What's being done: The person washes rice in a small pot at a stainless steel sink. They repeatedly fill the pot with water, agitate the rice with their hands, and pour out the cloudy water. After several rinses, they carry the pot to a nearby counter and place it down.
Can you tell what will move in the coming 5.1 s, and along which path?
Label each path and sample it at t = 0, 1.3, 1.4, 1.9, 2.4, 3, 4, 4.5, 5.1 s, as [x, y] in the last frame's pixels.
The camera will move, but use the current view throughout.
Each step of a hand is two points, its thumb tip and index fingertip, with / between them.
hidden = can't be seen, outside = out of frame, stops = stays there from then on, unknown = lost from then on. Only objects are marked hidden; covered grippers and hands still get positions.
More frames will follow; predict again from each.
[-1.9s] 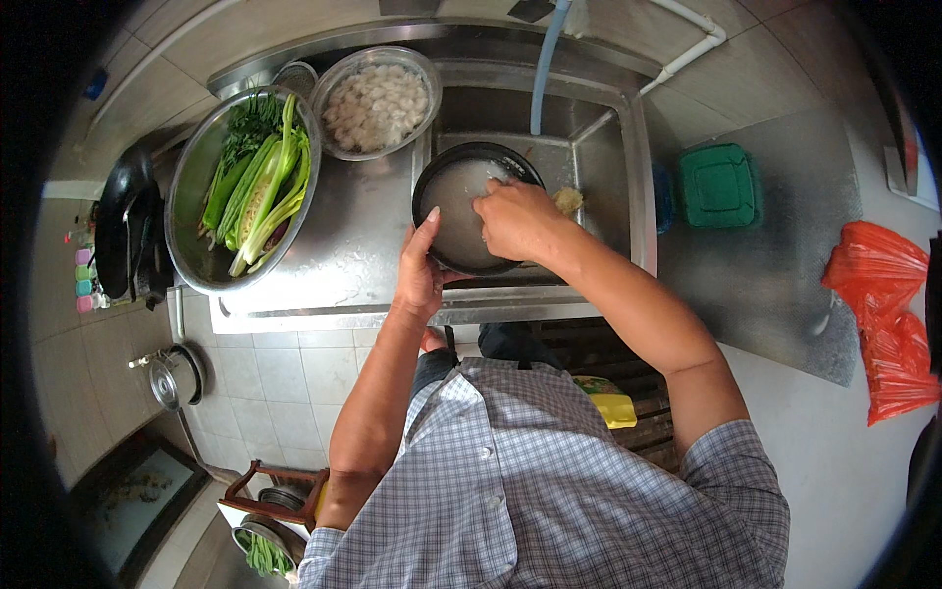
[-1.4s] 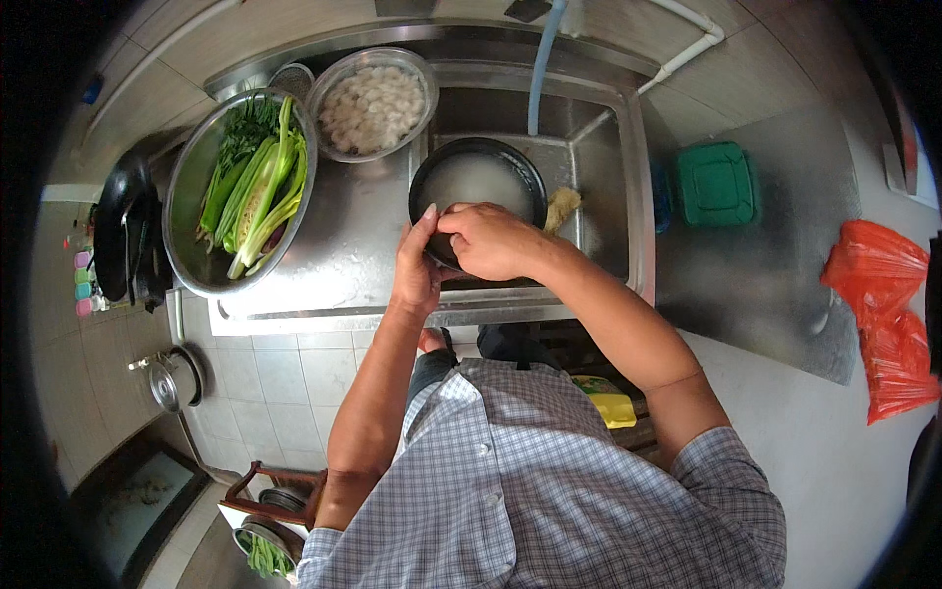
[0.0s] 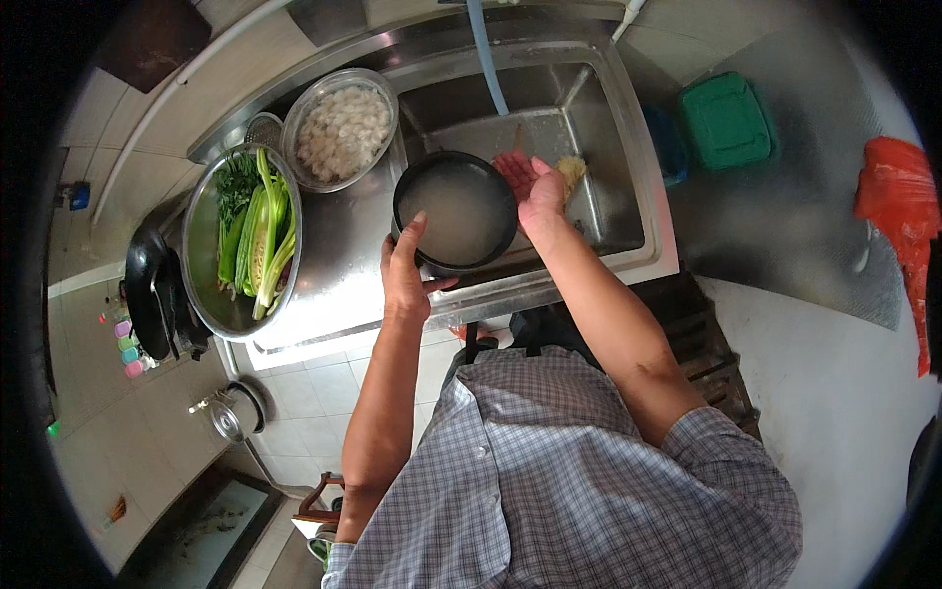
black rice cooker inner pot: [455, 211] [453, 205] [456, 200] [457, 179] [453, 182] [452, 203] [415, 258] [411, 272] [339, 388]
left hand: [418, 220]/[414, 226] [412, 224]/[431, 217] [409, 222]/[440, 211] [401, 199]/[440, 187] [399, 201]/[437, 189] [401, 225]/[435, 212] [366, 295]/[390, 272] [375, 325]/[385, 299] [324, 442]/[335, 396]
right hand: [536, 157]/[516, 153] [540, 167]/[525, 170] [550, 168]/[533, 172] [573, 179]/[555, 182] [574, 150]/[559, 149] [482, 207]/[458, 196] [419, 303]/[399, 288] [454, 265]/[465, 256] [360, 358]/[361, 350]

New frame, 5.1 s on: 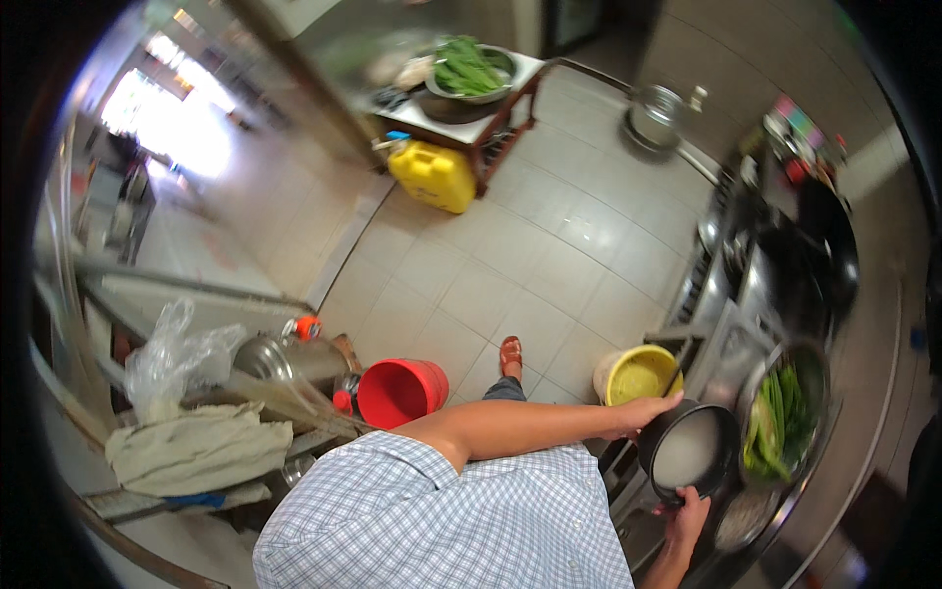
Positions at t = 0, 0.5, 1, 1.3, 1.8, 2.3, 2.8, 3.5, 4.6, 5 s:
black rice cooker inner pot: [689, 449] [612, 240] [424, 154] [337, 169] [246, 166] [215, 142] [221, 104] [254, 48] outside outside
cream dish cloth: hidden hidden hidden hidden hidden [256, 48] [256, 48] [256, 48] outside outside
left hand: [683, 395]/[682, 418] [485, 250]/[493, 259] [398, 401]/[412, 403] [359, 347]/[370, 352] [277, 237]/[285, 244] [233, 209]/[238, 212] [215, 193]/[218, 198] [246, 47]/[248, 49] [283, 1]/outside outside
right hand: [685, 487]/[684, 484] [643, 271]/[645, 269] [451, 146]/[455, 153] [356, 156]/[360, 165] [257, 154]/[260, 160] [220, 138]/[222, 142] [223, 105]/[223, 108] [249, 52]/[248, 56] outside outside

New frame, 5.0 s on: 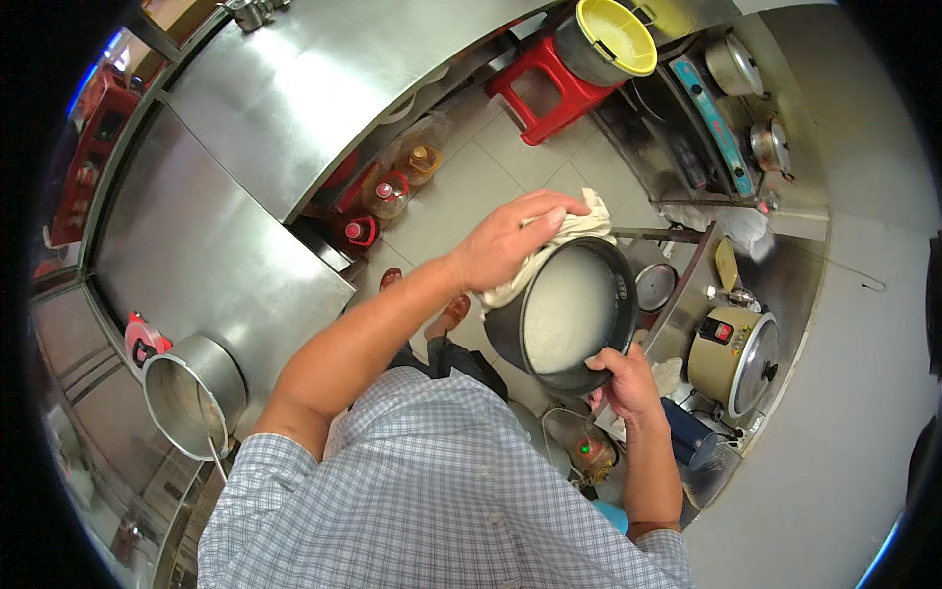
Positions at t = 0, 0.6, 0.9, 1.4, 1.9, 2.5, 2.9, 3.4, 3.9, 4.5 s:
black rice cooker inner pot: [567, 314] [562, 335] [581, 289] [541, 277] [528, 309] [535, 281] [539, 258] [591, 186] [602, 67] outside
cream dish cloth: [559, 233] [543, 332] [536, 367] [458, 268] [481, 239] [465, 327] [437, 244] [376, 95] [376, 57] [393, 30]
left hand: [561, 217]/[584, 215] [564, 286]/[584, 309] [534, 290]/[580, 304] [460, 271]/[486, 259] [483, 226]/[512, 235] [479, 269]/[514, 286] [420, 190]/[452, 203] [359, 65]/[375, 67] [385, 39]/[346, 51] outside
right hand: [592, 355]/[588, 357] [594, 372]/[585, 365] [598, 337]/[591, 333] [549, 324]/[543, 322] [545, 352]/[538, 355] [548, 324]/[542, 324] [561, 297]/[554, 302] [619, 218]/[612, 224] [633, 89]/[630, 94] outside

